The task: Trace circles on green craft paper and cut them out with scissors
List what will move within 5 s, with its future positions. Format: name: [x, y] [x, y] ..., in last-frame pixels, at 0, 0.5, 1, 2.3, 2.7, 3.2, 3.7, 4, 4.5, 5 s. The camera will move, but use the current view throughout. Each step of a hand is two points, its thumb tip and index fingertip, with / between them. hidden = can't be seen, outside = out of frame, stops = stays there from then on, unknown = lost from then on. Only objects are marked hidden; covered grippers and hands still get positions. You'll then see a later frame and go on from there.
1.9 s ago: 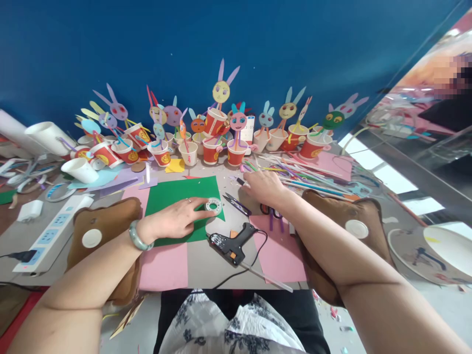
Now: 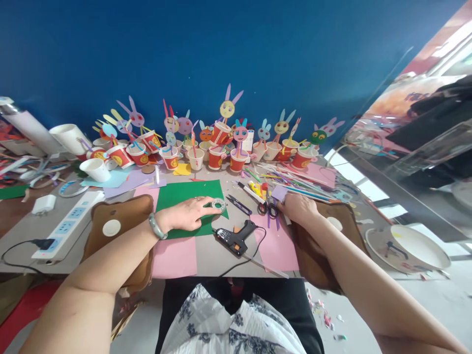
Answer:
white pen: [287, 218] [283, 191] hidden [267, 195] hidden hidden hidden hidden [264, 184] [208, 207]
left hand: [199, 217]/[223, 212] [199, 218]/[221, 212] [199, 218]/[222, 212] [199, 219]/[221, 212] [215, 217]/[219, 207] [219, 214]/[214, 215] [218, 211]/[210, 218] [218, 210]/[208, 218] [202, 186]/[196, 197] [216, 209]/[208, 218]
right hand: [277, 202]/[285, 204] [285, 189]/[283, 196] [282, 192]/[278, 193] [270, 194]/[268, 195] [247, 207]/[242, 207] [222, 212]/[229, 216] [223, 209]/[230, 211] [227, 205]/[231, 208] [265, 186]/[275, 194] [215, 208]/[213, 202]

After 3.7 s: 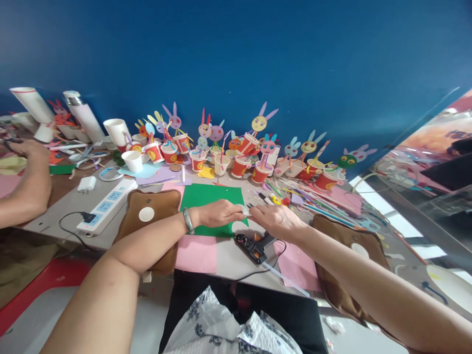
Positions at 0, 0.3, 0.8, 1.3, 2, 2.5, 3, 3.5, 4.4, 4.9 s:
white pen: hidden hidden [304, 196] [251, 208] [258, 203] [260, 186] [272, 199] [266, 210] [261, 217] [260, 217]
left hand: [246, 217]/[235, 222] [247, 215]/[234, 221] [233, 190]/[224, 200] [246, 213]/[235, 221] [242, 209]/[242, 212] [229, 216]/[239, 217] [228, 218]/[241, 219] stops
right hand: [249, 216]/[254, 219] [253, 212]/[255, 216] [294, 201]/[302, 211] [243, 213]/[240, 207] [255, 205]/[254, 204] [263, 192]/[260, 182] [266, 202]/[266, 197] [259, 212]/[262, 213] [257, 220]/[256, 220] [258, 219]/[256, 220]

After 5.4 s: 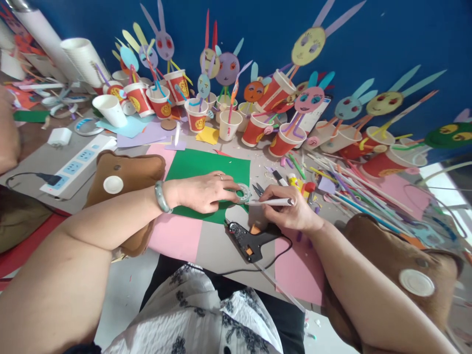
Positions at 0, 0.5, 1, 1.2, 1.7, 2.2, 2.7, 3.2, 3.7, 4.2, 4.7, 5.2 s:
white pen: [271, 203] [273, 197] [272, 195] [272, 194] [270, 188] [270, 184] [272, 179] [267, 178] [272, 181] [285, 192] [233, 209] [230, 204]
right hand: [266, 206]/[263, 206] [269, 202]/[265, 202] [269, 200]/[264, 199] [268, 199]/[265, 197] [265, 193]/[265, 191] [265, 190]/[264, 189] [268, 180]/[266, 187] [261, 180]/[259, 193] [266, 186]/[269, 198] [277, 193]/[278, 195] [239, 219]/[234, 217] [233, 215]/[231, 210]

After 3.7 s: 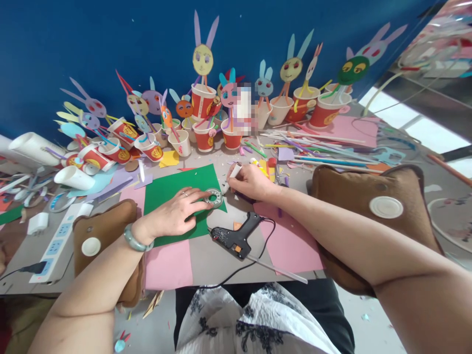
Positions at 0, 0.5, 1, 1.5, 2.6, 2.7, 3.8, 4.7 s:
white pen: [232, 176] [237, 183] [206, 218] [203, 214] [232, 188] [230, 184] [189, 184] [193, 180]
right hand: [230, 182]/[237, 192] [231, 187]/[233, 189] [212, 225]/[211, 224] [208, 223]/[208, 219] [223, 188]/[223, 187] [222, 186]/[222, 183] [183, 186]/[194, 185] [187, 179]/[197, 180]

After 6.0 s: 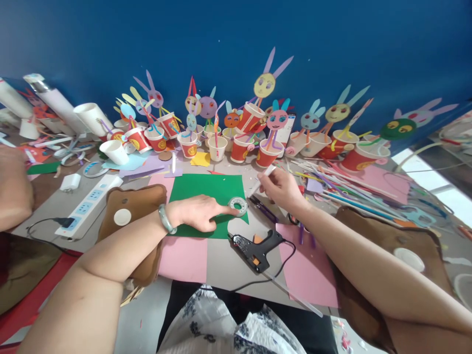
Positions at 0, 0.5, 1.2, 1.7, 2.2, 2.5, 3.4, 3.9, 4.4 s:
small tape roll: [237, 206] [238, 206] [242, 189] [236, 196] stops
white pen: [262, 178] [240, 182] [258, 170] [248, 178] [246, 180] [246, 180] [246, 180] [256, 177] [253, 179]
green craft paper sheet: [207, 194] [207, 194] [207, 194] [207, 194] [207, 194] [195, 213] [201, 212] stops
left hand: [212, 221]/[240, 214] [213, 217]/[239, 213] [222, 223]/[227, 195] [218, 226]/[225, 203] [216, 227]/[224, 205] [218, 227]/[222, 203] [220, 226]/[230, 200] stops
right hand: [257, 174]/[262, 183] [241, 214]/[239, 200] [242, 194]/[250, 181] [237, 200]/[243, 188] [237, 203]/[242, 191] [236, 204]/[241, 191] [235, 203]/[240, 191] [254, 201]/[248, 188] [249, 201]/[244, 190]

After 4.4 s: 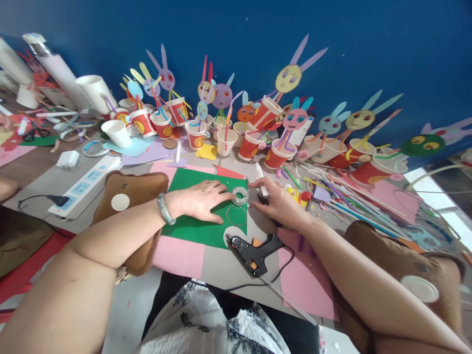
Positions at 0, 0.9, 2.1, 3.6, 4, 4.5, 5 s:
white pen: [261, 179] [258, 181] [270, 179] [262, 188] [269, 185] [246, 222] [234, 213]
left hand: [222, 222]/[234, 198] [222, 223]/[235, 196] [224, 223]/[238, 198] [224, 226]/[237, 200] [224, 226]/[237, 201] [222, 223]/[242, 196] [223, 227]/[243, 192]
right hand: [253, 201]/[250, 189] [248, 200]/[247, 191] [268, 180]/[263, 172] [257, 190]/[249, 182] [262, 184]/[254, 175] [244, 222]/[237, 222] [238, 217]/[228, 215]

